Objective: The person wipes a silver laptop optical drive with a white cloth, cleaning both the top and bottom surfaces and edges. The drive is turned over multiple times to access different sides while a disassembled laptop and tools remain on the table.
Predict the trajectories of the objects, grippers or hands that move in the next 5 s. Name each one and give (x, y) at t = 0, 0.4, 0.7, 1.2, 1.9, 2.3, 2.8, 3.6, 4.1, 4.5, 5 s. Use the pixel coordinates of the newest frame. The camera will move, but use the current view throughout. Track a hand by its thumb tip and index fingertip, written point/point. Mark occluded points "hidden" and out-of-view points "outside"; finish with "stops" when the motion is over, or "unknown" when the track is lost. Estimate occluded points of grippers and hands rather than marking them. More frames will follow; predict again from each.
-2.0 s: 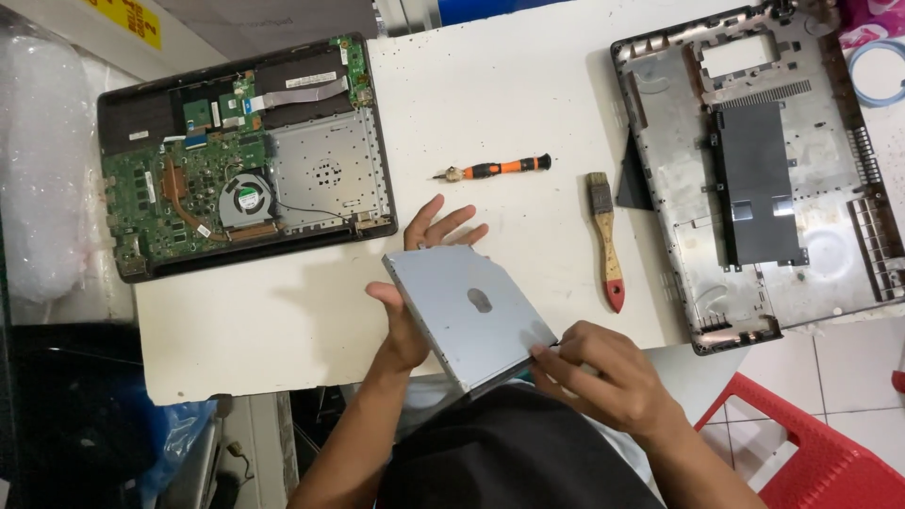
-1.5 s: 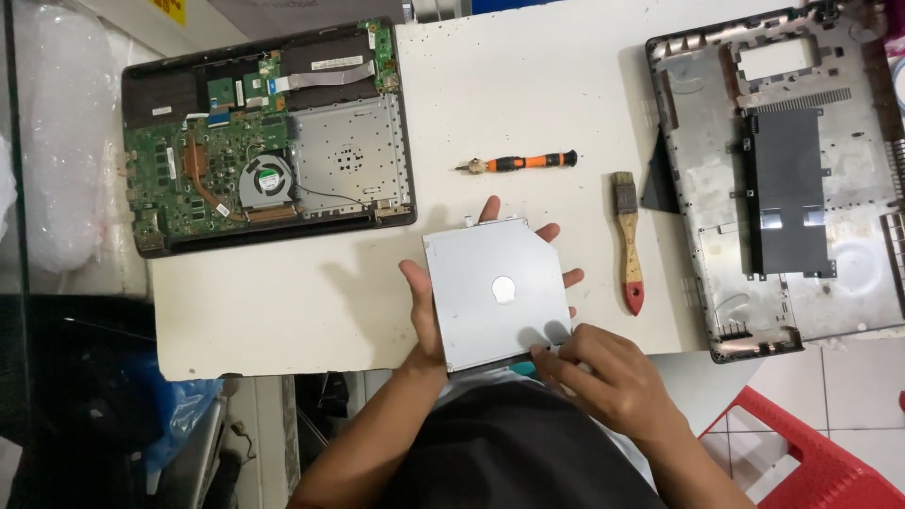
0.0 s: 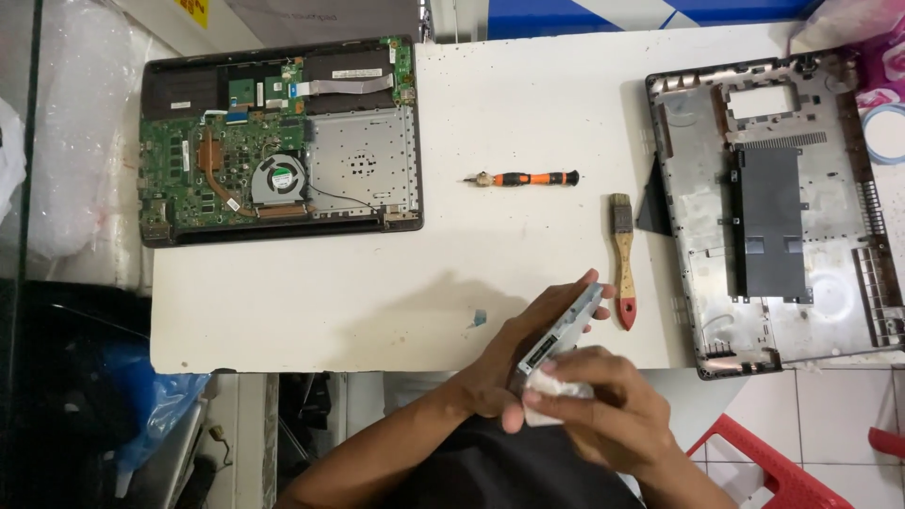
silver laptop optical drive: (554, 336) (562, 362) (554, 354) (548, 358) (560, 379) (560, 384) (556, 399) (555, 394) (528, 369) (499, 350) (507, 352)
crumpled white cloth: (552, 392) (600, 409) (589, 402) (673, 402) (614, 393) (624, 396) (643, 347) (631, 357) (657, 333) (661, 336) (590, 319)
left hand: (507, 421)/(589, 275) (568, 450)/(600, 290) (554, 435)/(586, 282) (541, 449)/(582, 291) (552, 465)/(607, 325) (550, 472)/(608, 329) (536, 485)/(615, 339) (532, 486)/(610, 333) (478, 435)/(588, 320) (409, 314)/(547, 286) (398, 349)/(524, 309)
right hand: (537, 393)/(538, 387) (588, 423)/(583, 413) (588, 421)/(574, 410) (663, 417)/(666, 413) (629, 424)/(608, 422) (644, 416)/(641, 416) (647, 349)/(649, 361) (628, 356)/(623, 365) (668, 335)/(671, 344) (688, 359)/(684, 317) (582, 321)/(568, 312)

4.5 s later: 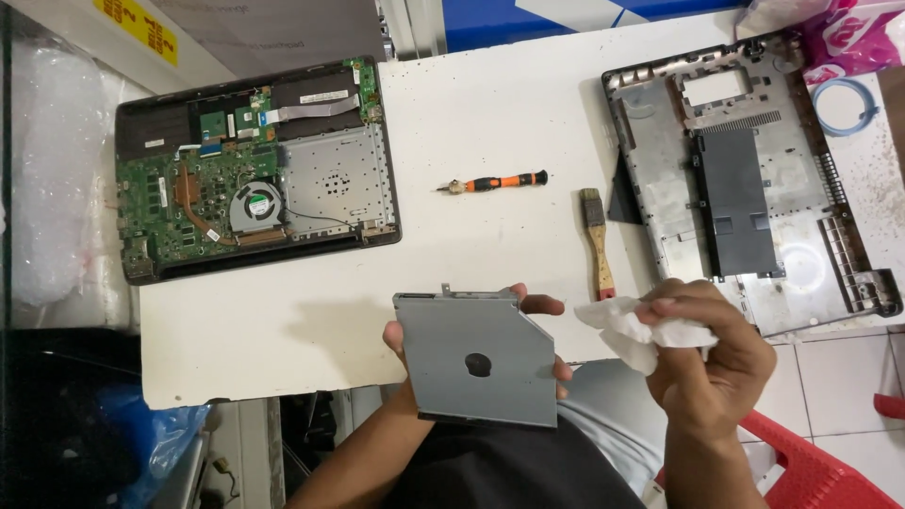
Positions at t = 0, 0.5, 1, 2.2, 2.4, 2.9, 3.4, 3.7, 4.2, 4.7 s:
silver laptop optical drive: (478, 359) (487, 360) (460, 353) (457, 296) (453, 298) (451, 323) (487, 329) (526, 357) (537, 360) (508, 319)
crumpled white cloth: (636, 329) (564, 320) (560, 338) (557, 335) (596, 327) (603, 350) (544, 413) (571, 371) (669, 306) (598, 368)
left hand: (387, 333)/(519, 292) (381, 368)/(501, 316) (372, 361)/(489, 304) (401, 273)/(423, 260) (442, 296)/(440, 267) (464, 309)/(523, 288) (501, 317)/(552, 307) (522, 340)/(557, 315) (535, 353)/(528, 291) (509, 301)/(475, 278)
right hand: (665, 349)/(655, 309) (556, 322)/(541, 315) (552, 341)/(538, 336) (554, 336)/(544, 320) (607, 324)/(595, 308) (604, 365)/(591, 351) (546, 426)/(554, 407) (548, 373)/(554, 367) (670, 295)/(671, 289) (570, 364)/(568, 368)

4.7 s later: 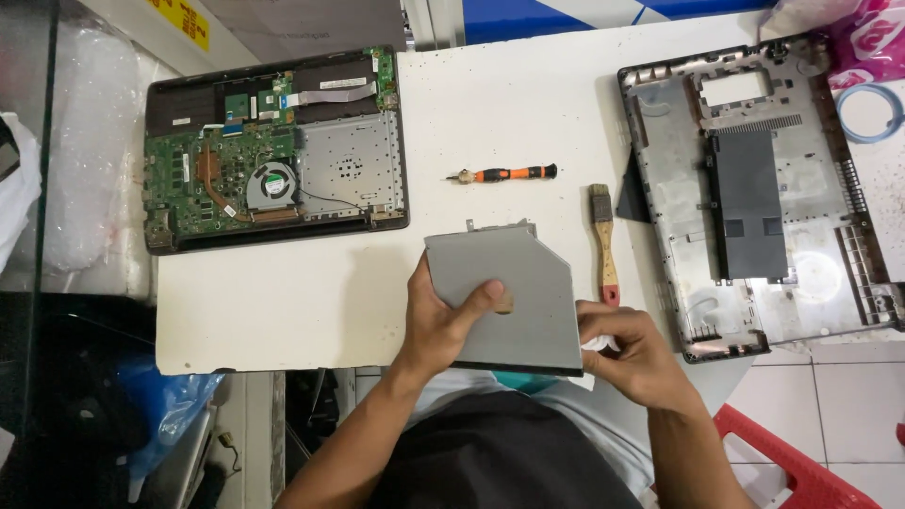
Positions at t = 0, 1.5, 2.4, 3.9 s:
silver laptop optical drive: (505, 301) (498, 289) (486, 281) (495, 302)
crumpled white cloth: (593, 356) (514, 280) hidden hidden
left hand: (505, 280)/(475, 258) (481, 260)/(483, 254) (460, 243)/(474, 250) (454, 280)/(473, 252)
right hand: (565, 350)/(563, 355) (519, 293)/(511, 283) (490, 302)/(482, 295) (503, 382)/(522, 290)

